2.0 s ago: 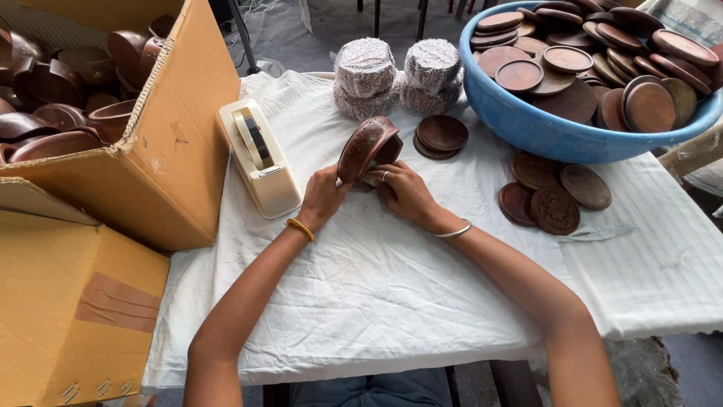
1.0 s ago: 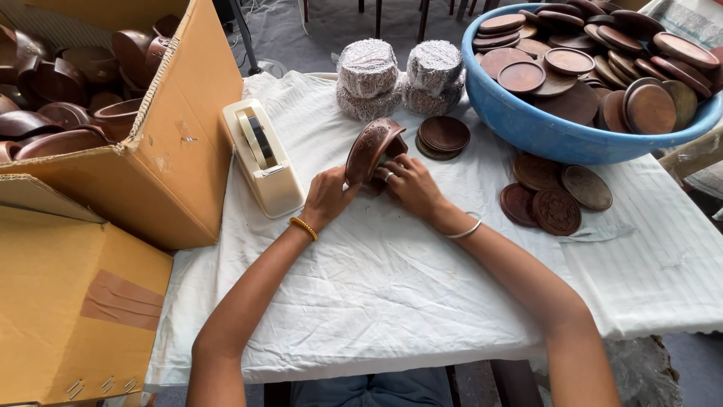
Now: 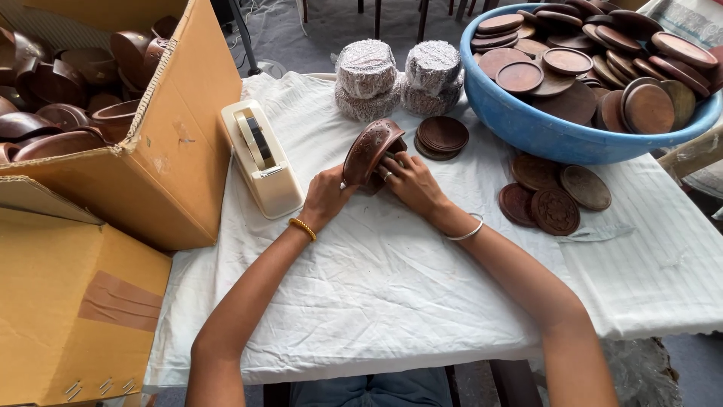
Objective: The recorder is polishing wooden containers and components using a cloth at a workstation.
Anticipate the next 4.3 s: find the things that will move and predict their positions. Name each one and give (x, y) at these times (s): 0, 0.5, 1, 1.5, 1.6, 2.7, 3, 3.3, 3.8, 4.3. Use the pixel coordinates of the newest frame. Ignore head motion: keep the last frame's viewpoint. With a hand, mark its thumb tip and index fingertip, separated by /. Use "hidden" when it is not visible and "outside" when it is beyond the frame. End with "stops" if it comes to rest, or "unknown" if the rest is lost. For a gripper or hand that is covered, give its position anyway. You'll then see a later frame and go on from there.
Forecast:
small green polishing cloth: hidden hidden hidden (371, 172) (365, 176) (373, 167) (371, 170) (368, 173) (369, 171) (379, 158)
left hand: (357, 183)/(352, 176) (357, 183)/(351, 176) (358, 182)/(351, 175) (350, 163)/(345, 160) (361, 172)/(347, 151) (370, 188)/(348, 136) stops
right hand: (390, 179)/(381, 168) (383, 189)/(373, 176) (384, 190)/(375, 175) (382, 187)/(371, 175) (379, 190)/(369, 178) (387, 186)/(376, 173) (387, 183)/(371, 173) (377, 189)/(370, 178) (377, 189)/(371, 175) (377, 184)/(378, 160)

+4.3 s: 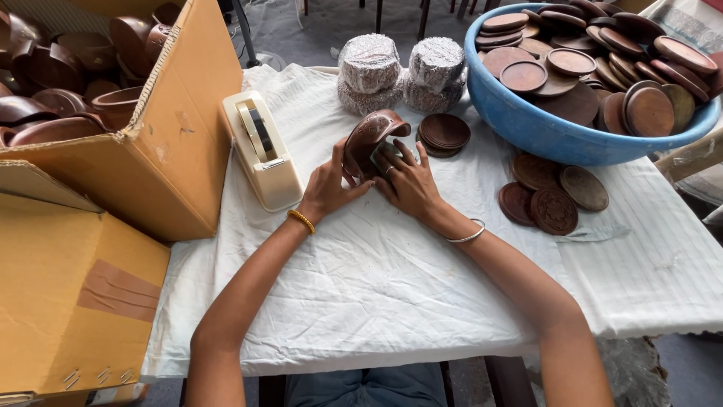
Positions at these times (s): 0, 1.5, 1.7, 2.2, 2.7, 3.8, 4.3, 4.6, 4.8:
dark brown wooden coaster holder: (373, 144) (369, 140) (368, 140) (368, 141) (370, 141) (378, 162) (372, 152) stops
small green polishing cloth: (382, 154) (373, 174) (380, 159) (375, 168) (370, 174) (363, 154) (370, 153) (376, 147) (370, 151)
left hand: (370, 183)/(350, 135) (370, 176)/(346, 148) (369, 175)/(346, 147) (369, 175)/(346, 149) (368, 174)/(346, 145) (364, 186)/(346, 128) (367, 184)/(340, 123) stops
right hand: (378, 179)/(380, 156) (365, 196)/(360, 174) (376, 185)/(368, 159) (369, 190)/(360, 172) (376, 186)/(369, 176) (387, 174)/(365, 157) (383, 179)/(367, 159) (385, 177)/(372, 150) (375, 178)/(368, 145)

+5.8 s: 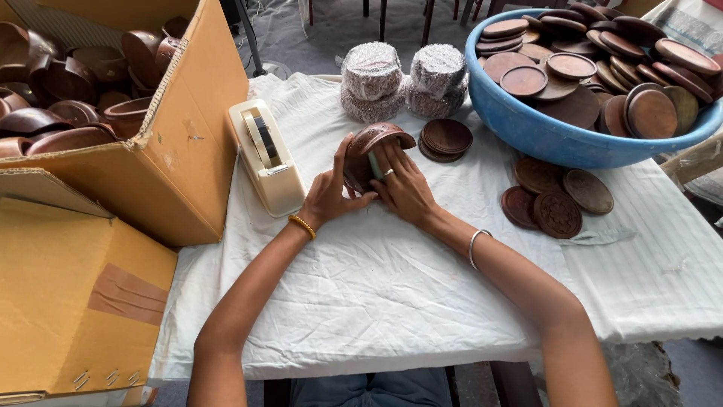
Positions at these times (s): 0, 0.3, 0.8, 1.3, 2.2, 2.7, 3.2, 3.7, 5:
small green polishing cloth: (375, 164) (377, 159) (356, 167) (359, 168) (374, 164) (365, 171) stops
right hand: (373, 181)/(379, 143) (373, 195)/(360, 160) (371, 197)/(358, 165) (375, 196)/(358, 167) (382, 186)/(374, 151) (374, 196)/(365, 166) (377, 190)/(377, 168) (383, 188)/(384, 175) (377, 181)/(386, 165)

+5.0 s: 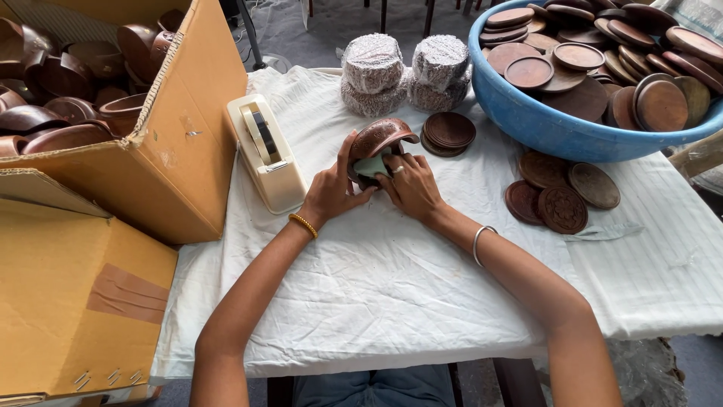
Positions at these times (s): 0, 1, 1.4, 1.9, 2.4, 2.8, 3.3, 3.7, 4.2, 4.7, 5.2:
small green polishing cloth: (371, 166) (367, 168) (361, 164) (359, 163) (364, 161) (360, 166) (376, 148) (383, 142) (379, 144) (381, 150) (360, 164)
right hand: (378, 177)/(387, 160) (370, 189)/(367, 166) (368, 196)/(359, 168) (368, 193)/(358, 166) (368, 192)/(362, 168) (373, 189)/(359, 170) (375, 181)/(376, 159) (378, 175)/(382, 150) (375, 179)/(375, 150) (378, 184)/(373, 148) (368, 202)/(358, 165)

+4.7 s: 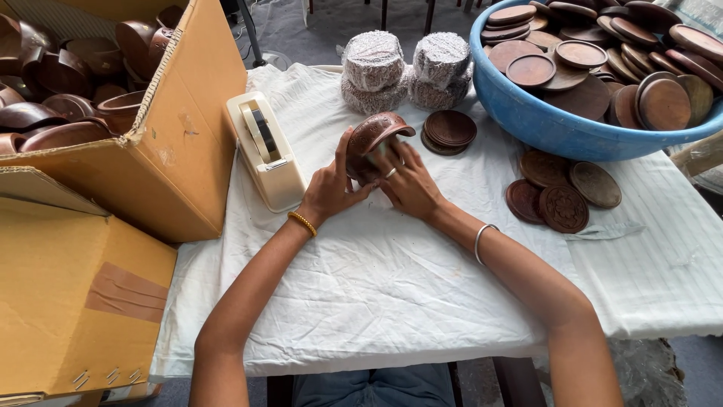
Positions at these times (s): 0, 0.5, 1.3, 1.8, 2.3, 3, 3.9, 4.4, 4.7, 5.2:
small green polishing cloth: (382, 149) (360, 163) (373, 157) (378, 154) (376, 160) (380, 151) (370, 158) (376, 161) (363, 164) (365, 163)
right hand: (378, 183)/(374, 147) (368, 202)/(358, 164) (371, 193)/(367, 162) (386, 185)/(373, 166) (377, 183)/(379, 176) (379, 178)/(370, 152) (377, 184)/(370, 169) (381, 178)/(381, 165) (379, 182)/(363, 166) (381, 189)/(367, 170)

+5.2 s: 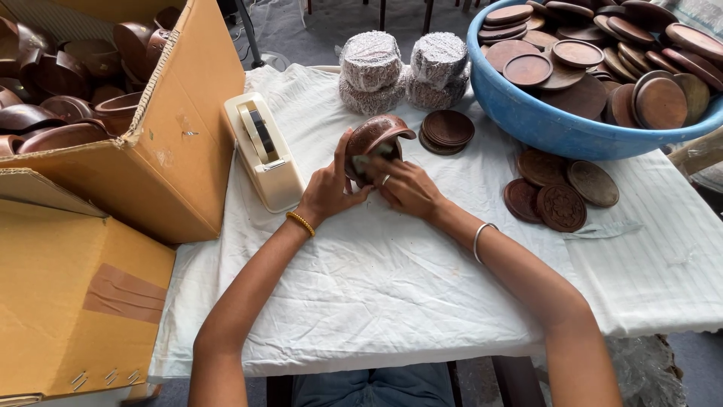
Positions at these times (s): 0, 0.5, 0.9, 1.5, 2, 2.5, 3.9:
small green polishing cloth: (364, 163) (381, 145) (383, 154) (378, 156) (382, 152) (365, 157) (366, 155)
right hand: (380, 189)/(366, 170) (390, 172)/(379, 139) (380, 191)/(372, 174) (383, 186)/(360, 162) (388, 180)/(371, 159) (374, 183)/(358, 171) (379, 181)/(376, 177)

